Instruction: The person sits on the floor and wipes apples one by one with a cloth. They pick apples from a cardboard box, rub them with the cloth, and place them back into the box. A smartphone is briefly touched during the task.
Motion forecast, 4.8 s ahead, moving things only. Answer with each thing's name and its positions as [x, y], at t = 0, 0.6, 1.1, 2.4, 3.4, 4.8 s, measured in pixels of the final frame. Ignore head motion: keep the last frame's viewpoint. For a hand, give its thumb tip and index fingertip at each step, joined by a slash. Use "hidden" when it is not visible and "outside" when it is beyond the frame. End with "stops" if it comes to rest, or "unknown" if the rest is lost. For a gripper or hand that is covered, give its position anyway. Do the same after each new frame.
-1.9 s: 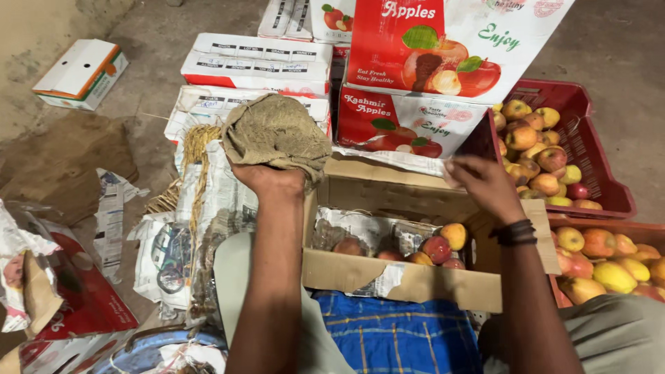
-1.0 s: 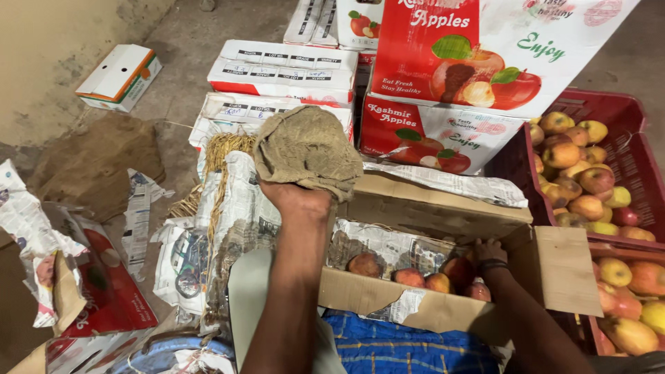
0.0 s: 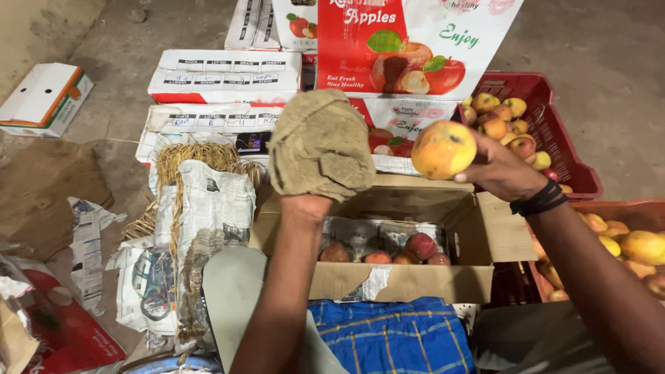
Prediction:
beige wiping cloth: [320, 144] [343, 161] [346, 163] [361, 160] [263, 187] [204, 193]
yellow-orange apple with dark spots: [444, 150] [373, 168] [381, 165] [391, 175] [255, 154] [193, 166]
left hand: [278, 139]/[313, 119] [335, 147]/[365, 133] [331, 151]/[359, 138] [359, 158]/[383, 152] [219, 168]/[241, 142] [144, 177]/[167, 150]
right hand: [456, 180]/[439, 136] [382, 202]/[380, 142] [384, 187]/[392, 140] [400, 191]/[389, 148] [323, 147]/[317, 126] [306, 141]/[315, 142]

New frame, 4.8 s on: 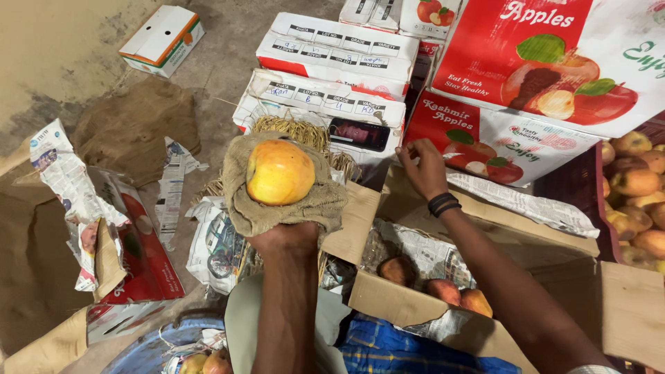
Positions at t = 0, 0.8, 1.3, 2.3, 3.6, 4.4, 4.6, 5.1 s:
beige wiping cloth: [286, 208] [291, 211] [328, 212] [505, 200] [513, 245] [487, 219] [512, 254] [500, 257]
yellow-orange apple with dark spots: [281, 172] [288, 173] [326, 173] [522, 268] [570, 251] [536, 243] [567, 221] [549, 237]
left hand: [231, 180]/[258, 151] [240, 183]/[268, 155] [280, 175]/[307, 151] [485, 206]/[518, 206] [521, 215]/[554, 228] [488, 200]/[523, 199] [504, 211]/[539, 208] [508, 202]/[540, 207]
right hand: [399, 151]/[408, 154] [392, 153]/[385, 123] [440, 150]/[433, 116] [562, 291]/[544, 231] [577, 280]/[581, 223] [535, 290]/[578, 220] [561, 264]/[636, 210] [550, 283]/[607, 217]

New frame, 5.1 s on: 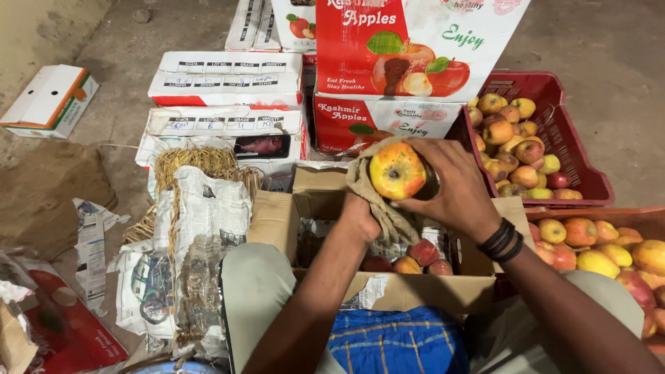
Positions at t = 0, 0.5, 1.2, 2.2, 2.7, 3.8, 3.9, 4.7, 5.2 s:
beige wiping cloth: [379, 203] [355, 181] [240, 190] [227, 187] [235, 193] [378, 171] [382, 169] [378, 186] [372, 184]
yellow-orange apple with dark spots: [397, 171] [388, 180] [221, 162] [214, 159] [222, 162] [412, 206] [413, 202] [411, 181] [406, 180]
left hand: [371, 157]/[394, 155] [352, 156]/[378, 150] [180, 181]/[207, 152] [168, 175]/[196, 147] [180, 180]/[207, 152] [369, 160]/[391, 143] [376, 159]/[402, 147] [372, 164]/[400, 154] [372, 158]/[405, 149]
right hand: [399, 202]/[410, 138] [387, 217]/[388, 151] [321, 155]/[307, 129] [302, 155]/[287, 135] [325, 137]/[318, 109] [418, 235]/[413, 176] [423, 217]/[417, 166] [431, 185]/[436, 155] [428, 191]/[431, 151]

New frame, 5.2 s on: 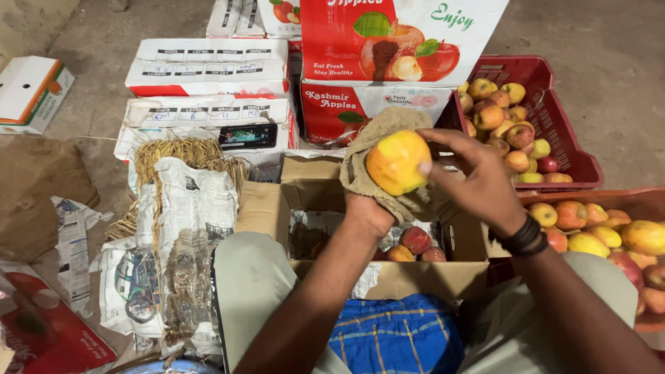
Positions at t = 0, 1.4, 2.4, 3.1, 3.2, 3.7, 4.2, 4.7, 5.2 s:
beige wiping cloth: [364, 168] [380, 185] [402, 184] [396, 205] [379, 176] [376, 177] [385, 194] [392, 173] [364, 157]
yellow-orange apple with dark spots: [398, 162] [410, 171] [427, 142] [411, 171] [415, 174] [414, 173] [415, 175] [444, 143] [445, 203]
left hand: [363, 142]/[396, 132] [384, 156]/[408, 150] [393, 152]/[425, 152] [378, 149]/[409, 147] [378, 149]/[407, 147] [374, 149]/[404, 144] [380, 151]/[412, 149] [369, 147]/[402, 139] [337, 137]/[370, 123]
right hand: [419, 171]/[422, 131] [406, 199]/[413, 146] [414, 174]/[435, 112] [411, 198]/[421, 136] [415, 204]/[418, 143] [410, 203]/[415, 133] [413, 202]/[419, 137] [427, 183]/[446, 115] [456, 235]/[441, 187]

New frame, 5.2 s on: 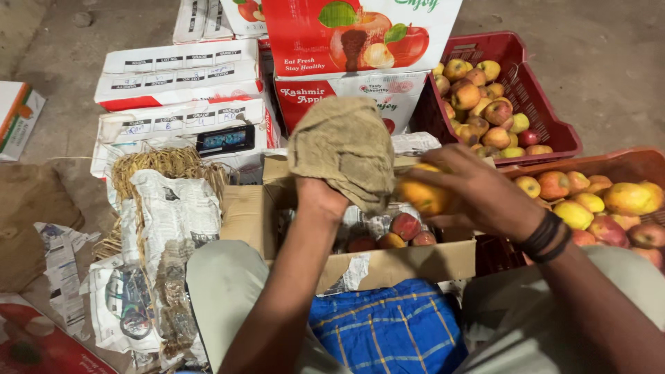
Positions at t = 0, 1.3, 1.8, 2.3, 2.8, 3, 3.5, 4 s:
beige wiping cloth: [342, 150] [181, 151] [149, 158] [169, 153] [159, 156] stops
left hand: [312, 132]/[344, 115] [134, 164]/[156, 133] [88, 166]/[114, 132] [122, 161]/[144, 130] [109, 168]/[132, 138] stops
right hand: [439, 221]/[419, 174] [293, 117]/[277, 99] [306, 196]/[288, 180] [268, 135]/[250, 119] [267, 132]/[249, 110] [263, 133]/[243, 112] [262, 130]/[244, 111] [256, 130]/[235, 111]

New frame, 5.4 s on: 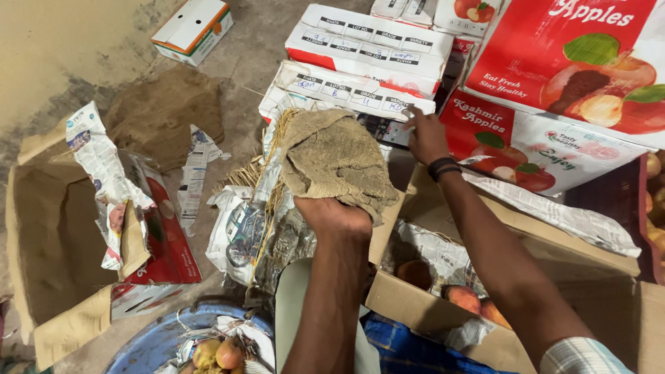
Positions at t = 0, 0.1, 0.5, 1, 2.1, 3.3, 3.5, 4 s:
left hand: [290, 160]/[321, 134] [288, 159]/[319, 133] [291, 162]/[318, 137] [288, 168]/[319, 145] [290, 169]/[318, 146] [280, 159]/[306, 130] [283, 160]/[308, 130] [284, 162]/[311, 133]
right hand: [414, 136]/[406, 109] [418, 138]/[412, 112] [404, 144]/[397, 120] [400, 136]/[392, 111] [397, 135]/[386, 110] [433, 161]/[436, 127] [395, 152]/[397, 116] [434, 158]/[438, 132]

